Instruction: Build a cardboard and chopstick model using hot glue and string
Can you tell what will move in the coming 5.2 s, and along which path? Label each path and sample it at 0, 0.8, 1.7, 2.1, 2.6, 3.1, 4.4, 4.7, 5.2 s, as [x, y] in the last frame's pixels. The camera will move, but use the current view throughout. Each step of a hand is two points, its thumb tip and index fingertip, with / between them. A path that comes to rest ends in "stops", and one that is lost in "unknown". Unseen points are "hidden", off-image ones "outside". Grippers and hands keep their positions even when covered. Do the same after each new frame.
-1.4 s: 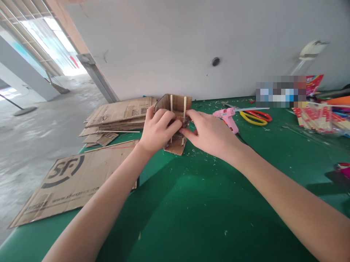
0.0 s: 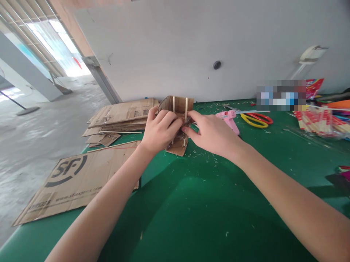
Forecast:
left hand: [178, 122]/[179, 123] [177, 121]/[176, 127] [174, 120]/[170, 91] [186, 121]/[183, 90] [176, 121]/[185, 98] [177, 121]/[184, 97] [181, 128]/[185, 99] [181, 117]/[182, 99] [178, 120]/[183, 99]
right hand: [187, 128]/[188, 123] [186, 125]/[185, 122] [189, 111]/[187, 116] [193, 108]/[191, 114] [193, 109]/[189, 113] [192, 109]/[189, 113] [187, 122]/[188, 118] [185, 128]/[189, 127] [186, 133]/[187, 129]

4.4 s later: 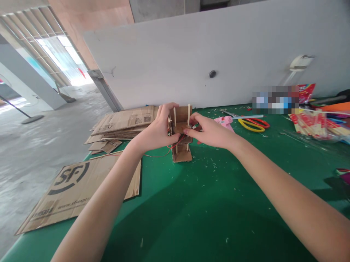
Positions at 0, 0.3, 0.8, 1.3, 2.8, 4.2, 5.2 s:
left hand: [179, 136]/[181, 109] [178, 125]/[178, 109] [175, 127]/[180, 108] [172, 124]/[177, 107] stops
right hand: [184, 130]/[185, 126] [183, 135]/[186, 134] [184, 139]/[185, 136] [186, 142]/[183, 133] [187, 126]/[191, 135] [187, 127]/[193, 136] [188, 128]/[190, 135]

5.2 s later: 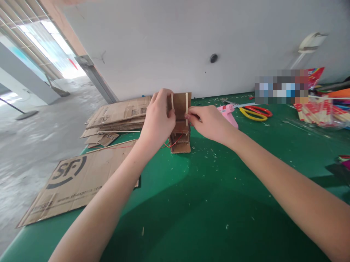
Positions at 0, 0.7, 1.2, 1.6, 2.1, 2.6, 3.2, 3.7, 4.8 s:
left hand: [169, 112]/[175, 97] [173, 111]/[174, 92] [173, 112]/[175, 93] [172, 111]/[173, 93] [171, 107]/[172, 92] [168, 105]/[173, 92] [169, 105]/[176, 91] stops

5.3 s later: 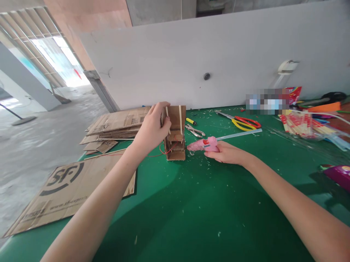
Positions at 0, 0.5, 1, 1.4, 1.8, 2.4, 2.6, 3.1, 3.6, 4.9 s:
pink hot glue gun: [206, 145] [204, 147] [204, 148] [203, 150] [205, 148] [202, 143] [201, 142] [203, 142] [202, 149] [199, 152]
right hand: [205, 154]/[209, 158] [203, 155]/[208, 158] [203, 155]/[206, 158] [202, 156]/[204, 159] [204, 155]/[211, 160] [200, 150]/[212, 155] [200, 150]/[209, 153] [201, 151]/[212, 153] [201, 157]/[207, 159] [201, 159]/[201, 160]

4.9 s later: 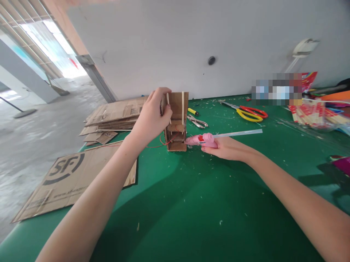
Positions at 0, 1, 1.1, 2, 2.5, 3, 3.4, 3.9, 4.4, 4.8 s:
pink hot glue gun: [203, 140] [184, 154] [184, 154] [182, 153] [198, 151] [236, 112] [227, 114] stops
right hand: [203, 149]/[204, 150] [193, 159]/[196, 158] [193, 159]/[196, 158] [193, 156]/[197, 156] [203, 156]/[204, 156] [232, 121]/[229, 124] [226, 120]/[233, 124] [224, 130]/[234, 140] [182, 109]/[184, 117] [183, 108]/[185, 117]

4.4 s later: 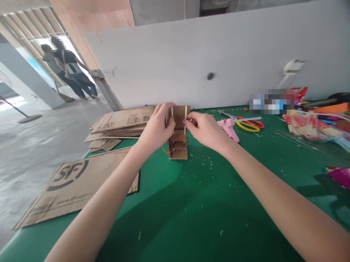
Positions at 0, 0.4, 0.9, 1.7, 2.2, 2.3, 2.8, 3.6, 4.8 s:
left hand: [170, 119]/[177, 106] [170, 119]/[178, 107] [170, 120]/[178, 105] [170, 119]/[178, 105] [170, 119]/[179, 102] [170, 119]/[179, 102] [176, 118]/[180, 105] [176, 119]/[178, 109] [175, 110]/[176, 107]
right hand: [185, 122]/[186, 128] [185, 121]/[187, 128] [184, 122]/[187, 129] [185, 122]/[187, 129] [185, 123]/[188, 129] [185, 123]/[188, 129] [184, 125]/[185, 131] [185, 124]/[187, 130] [186, 146]/[185, 140]

